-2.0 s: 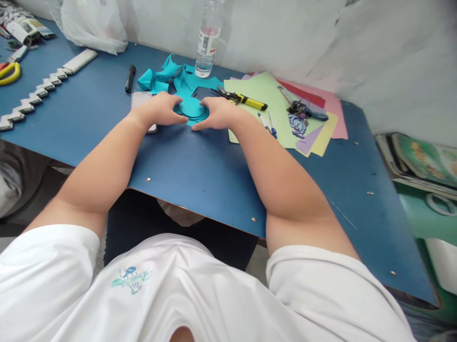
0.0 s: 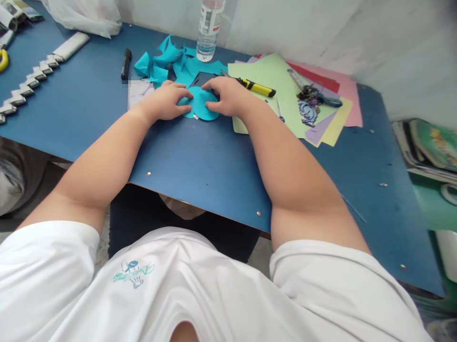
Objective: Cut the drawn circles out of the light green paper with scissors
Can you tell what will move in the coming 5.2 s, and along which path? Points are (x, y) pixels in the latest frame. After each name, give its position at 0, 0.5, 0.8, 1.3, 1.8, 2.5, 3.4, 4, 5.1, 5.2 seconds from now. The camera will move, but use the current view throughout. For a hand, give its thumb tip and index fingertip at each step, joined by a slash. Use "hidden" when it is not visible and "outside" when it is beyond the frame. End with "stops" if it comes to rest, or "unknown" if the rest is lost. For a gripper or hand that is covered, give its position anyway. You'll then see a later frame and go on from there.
left hand: (200, 112)/(201, 102) (184, 119)/(193, 106) (186, 118)/(190, 106) (189, 115)/(190, 101) (188, 114)/(189, 101) (190, 116)/(187, 94) unknown
right hand: (197, 112)/(195, 95) (202, 124)/(193, 101) (204, 112)/(198, 95) (201, 113)/(193, 89) (202, 118)/(202, 121) (198, 115)/(187, 87) (198, 117)/(193, 86) (180, 100)/(183, 80) (169, 83)/(184, 90) (180, 88)/(193, 87)

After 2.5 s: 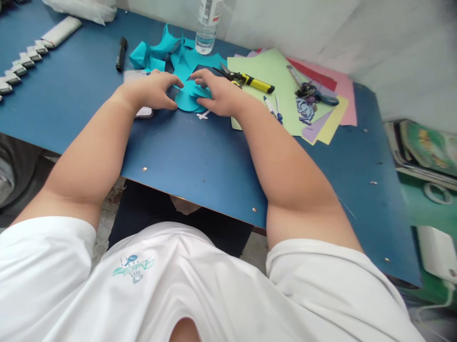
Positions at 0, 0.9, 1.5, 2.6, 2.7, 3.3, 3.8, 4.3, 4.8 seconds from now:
right hand: (196, 110)/(185, 80) (196, 113)/(190, 80) (177, 94)/(180, 74) (166, 75)/(182, 83) (177, 82)/(191, 81) (204, 112)/(202, 88) (196, 116)/(182, 85) (189, 113)/(177, 82) (189, 118)/(178, 81)

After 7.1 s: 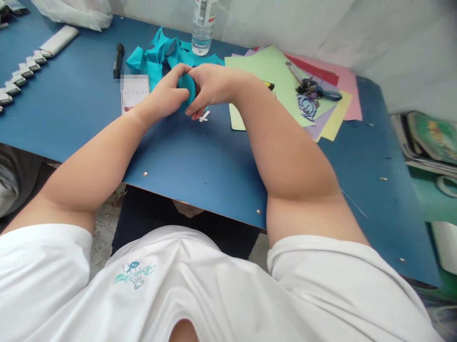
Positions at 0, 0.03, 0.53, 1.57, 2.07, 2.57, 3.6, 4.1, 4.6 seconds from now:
stack of teal paper circles: (187, 88) (187, 89) (187, 100) (194, 102) (193, 103) (189, 101) (175, 88) (173, 87) (188, 77)
left hand: (187, 104)/(201, 81) (187, 102)/(200, 79) (185, 73)/(182, 61) (191, 121)/(198, 102) (190, 119)/(196, 101) (189, 117)/(196, 98) (190, 73)/(193, 65) (195, 70)/(190, 76) (194, 85)/(181, 78)
right hand: (187, 118)/(187, 103) (187, 117)/(187, 101) (182, 104)/(187, 81) (196, 82)/(201, 73) unknown

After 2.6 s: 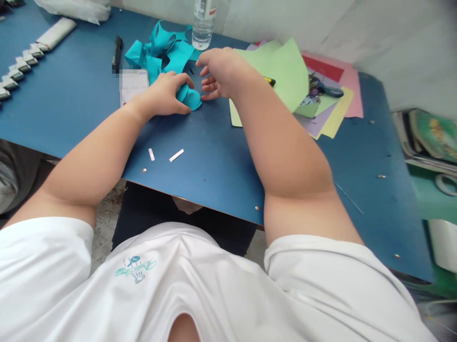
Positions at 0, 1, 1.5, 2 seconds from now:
stack of teal paper circles: (189, 97) (174, 83) (173, 82) (187, 72)
left hand: (189, 113)/(196, 94) (190, 67)/(193, 59) (195, 64)/(190, 70) (194, 80)/(181, 72)
right hand: (187, 54)/(194, 55) (160, 39)/(168, 39) (167, 106)/(149, 51) (175, 68)/(183, 70)

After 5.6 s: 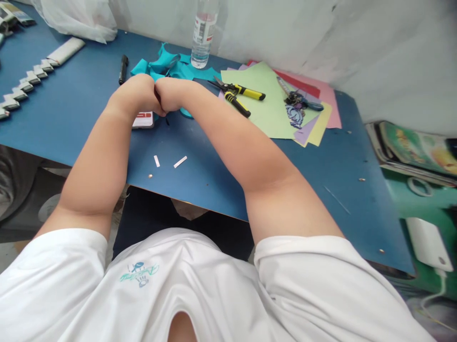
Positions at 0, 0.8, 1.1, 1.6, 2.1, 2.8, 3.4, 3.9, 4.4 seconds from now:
yellow and black scissors: (232, 92) (232, 92) (232, 92) (232, 92) (232, 92) (232, 92) (232, 92) (234, 89) (225, 107)
smartphone: (144, 116) (139, 108) (139, 107) (139, 108) (139, 108) (139, 108) (136, 102) stops
left hand: (185, 118)/(165, 105) (154, 128)/(138, 85) (153, 127)/(138, 82) (155, 132)/(140, 82) (150, 116)/(141, 97) (160, 119)/(146, 86) (203, 136)/(208, 124) (202, 136)/(202, 128) (210, 136)/(207, 130)
right hand: (156, 118)/(156, 106) (144, 114)/(149, 105) (152, 120)/(154, 108) (162, 126)/(161, 110) (160, 119)/(160, 108) (252, 86)/(253, 76) (297, 114)/(295, 114) (223, 118)/(232, 97) (220, 111)/(219, 108)

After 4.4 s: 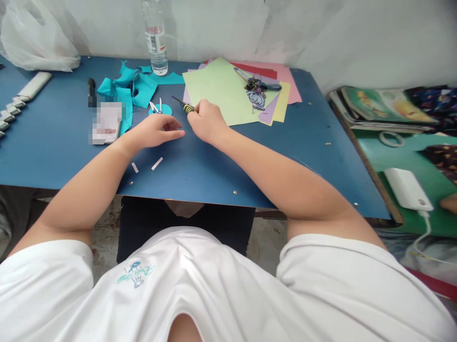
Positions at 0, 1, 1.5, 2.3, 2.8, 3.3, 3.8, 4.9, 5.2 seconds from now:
yellow and black scissors: (190, 109) (201, 115) (255, 75) (267, 73) (216, 111) (219, 110) (200, 122) (210, 115) (205, 120)
light green paper with drawn circles: (221, 92) (221, 92) (215, 91) (218, 83) (177, 10) (168, 101) (148, 49) (186, 64) (186, 64)
left hand: (183, 138)/(181, 132) (212, 138)/(199, 111) (204, 117)/(192, 103) (219, 107)/(219, 94) (167, 89)/(147, 41) (180, 131)/(176, 118) (155, 130)/(118, 67) (185, 106)/(179, 93) (181, 111)/(179, 96)
right hand: (188, 113)/(188, 111) (192, 138)/(194, 110) (225, 93)/(234, 89) (233, 96)/(243, 91) (197, 144)/(196, 129) (202, 139)/(203, 127) (196, 154)/(192, 142) (195, 149)/(196, 135) (196, 152)/(195, 137)

